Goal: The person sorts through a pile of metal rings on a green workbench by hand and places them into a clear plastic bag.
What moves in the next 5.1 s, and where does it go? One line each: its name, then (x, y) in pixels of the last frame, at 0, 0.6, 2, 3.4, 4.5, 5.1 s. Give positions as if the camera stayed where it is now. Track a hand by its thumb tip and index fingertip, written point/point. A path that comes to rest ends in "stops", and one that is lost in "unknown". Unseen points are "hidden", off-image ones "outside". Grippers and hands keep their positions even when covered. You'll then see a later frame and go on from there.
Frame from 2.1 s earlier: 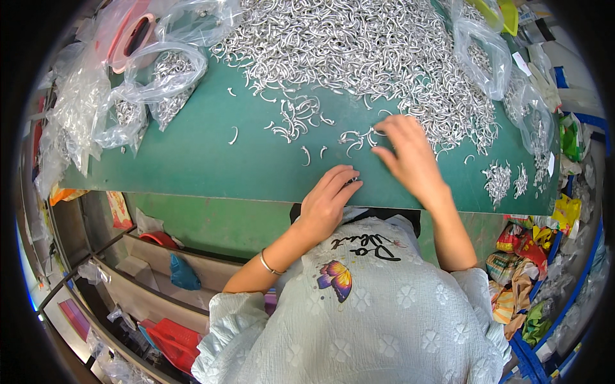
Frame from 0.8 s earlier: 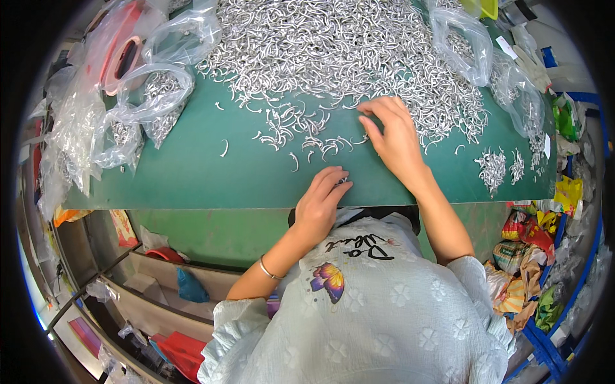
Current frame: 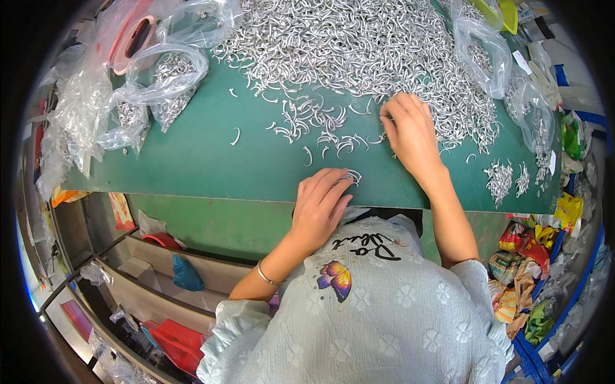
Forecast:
left hand: (347, 199)/(351, 180) (338, 208)/(337, 184) (343, 196)/(357, 180) (345, 198)/(359, 181) (341, 194)/(356, 180) (344, 192)/(356, 181)
right hand: (381, 120)/(381, 115) (410, 156)/(416, 136) (353, 119)/(352, 111) (320, 149)/(308, 135) (323, 138)/(319, 117) (354, 145)/(358, 115)

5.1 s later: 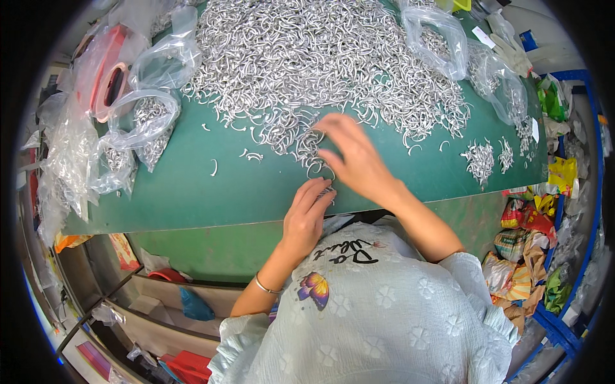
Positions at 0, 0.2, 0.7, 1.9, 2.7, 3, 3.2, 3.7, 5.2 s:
small bunch of curved metal rings: (328, 191) (329, 191) (329, 190) (347, 192) (341, 193) stops
left hand: (325, 204)/(333, 191) (324, 204)/(332, 193) (324, 204)/(332, 192) (341, 206)/(356, 189) (323, 193)/(336, 174) (319, 176)/(322, 168) (293, 165)/(295, 155) (306, 173)/(315, 158) (295, 176)/(300, 159)
right hand: (324, 157)/(321, 129) (333, 149)/(337, 118) (338, 132)/(329, 108) (382, 130)/(383, 122) (374, 148)/(374, 137) (377, 146)/(377, 133) (365, 147)/(363, 134) (371, 145)/(368, 136) (335, 148)/(327, 131)

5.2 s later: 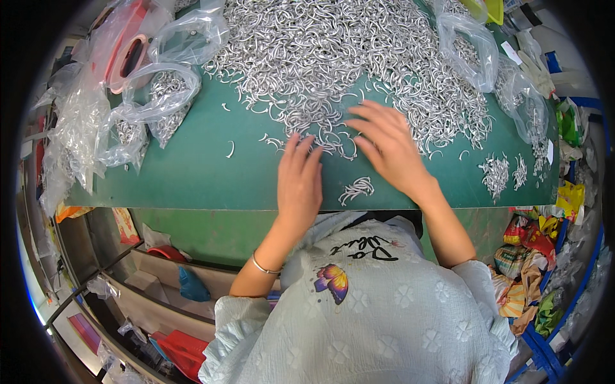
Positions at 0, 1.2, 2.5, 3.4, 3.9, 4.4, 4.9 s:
small bunch of curved metal rings: (357, 189) (357, 189) (358, 187) (350, 189) (351, 198) (343, 218) hidden
left hand: (313, 166)/(320, 150) (313, 170)/(320, 152) (341, 193)/(346, 179) (337, 184)/(363, 192) (338, 182)/(372, 196) (336, 204)/(346, 208) (432, 171)/(439, 165)
right hand: (357, 143)/(351, 125) (354, 134)/(352, 122) (361, 158)/(366, 154) (352, 203)/(344, 180) (352, 210)/(347, 193) (357, 225)/(355, 218) (434, 156)/(414, 144)

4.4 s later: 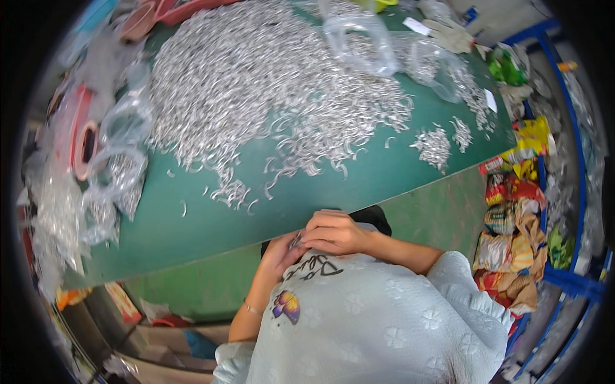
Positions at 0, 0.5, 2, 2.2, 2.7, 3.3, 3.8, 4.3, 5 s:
few curved metal ring pieces: hidden hidden hidden hidden hidden (280, 206) (296, 211) (302, 213) (298, 216)
left hand: (293, 231)/(303, 231) (356, 171)/(362, 163) (241, 190)/(239, 175) (230, 194)/(225, 180) (231, 194)/(226, 185) (273, 215)/(265, 198) (294, 220)/(295, 208) (299, 225)/(302, 211) (288, 227)/(286, 216)
right hand: (308, 243)/(304, 238) (360, 155)/(336, 152) (252, 178)/(237, 149) (285, 193)/(268, 177) (267, 158)/(264, 149) (289, 203)/(285, 196) (302, 153)/(302, 146) (299, 162)/(296, 155) (253, 194)/(236, 176)

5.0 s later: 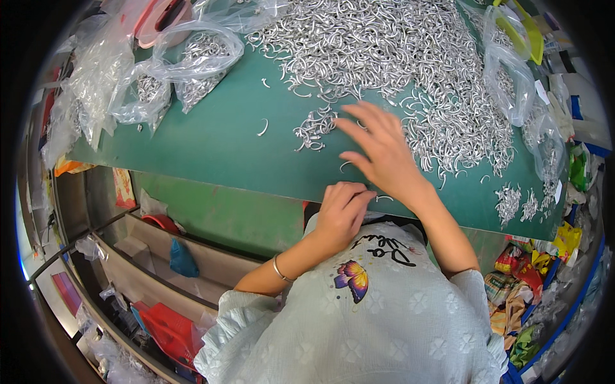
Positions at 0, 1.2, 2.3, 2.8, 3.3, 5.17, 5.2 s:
left hand: (363, 201)/(372, 192) (318, 153)/(315, 135) (323, 174)/(315, 161) (307, 148)/(305, 138) (311, 148)/(308, 135) (383, 206)/(387, 193) (383, 206)/(388, 193)
right hand: (349, 152)/(345, 125) (382, 141)/(383, 129) (346, 125)/(343, 117) (372, 175)/(375, 169) (333, 132)/(336, 125) (401, 181)/(404, 163) (404, 177)/(406, 157)

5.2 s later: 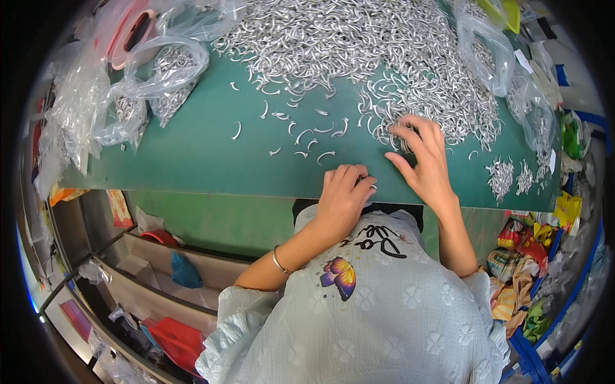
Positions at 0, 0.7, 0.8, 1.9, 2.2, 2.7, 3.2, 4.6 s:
few curved metal ring pieces: (373, 187) (376, 190) (377, 190) (388, 186) (384, 186) (395, 188) (388, 188) (456, 184)
left hand: (369, 194)/(373, 180) (369, 194)/(376, 183) (370, 195)/(378, 184) (371, 195)/(385, 187) (369, 197)/(381, 188) (381, 198)/(393, 188) (318, 136)/(327, 122) (379, 193)/(386, 186)
right hand: (387, 162)/(387, 142) (405, 139)/(418, 107) (390, 150)/(405, 115) (408, 150)/(412, 140) (395, 160)/(399, 149) (395, 156)/(401, 147) (380, 168)/(379, 163) (451, 189)/(458, 188)

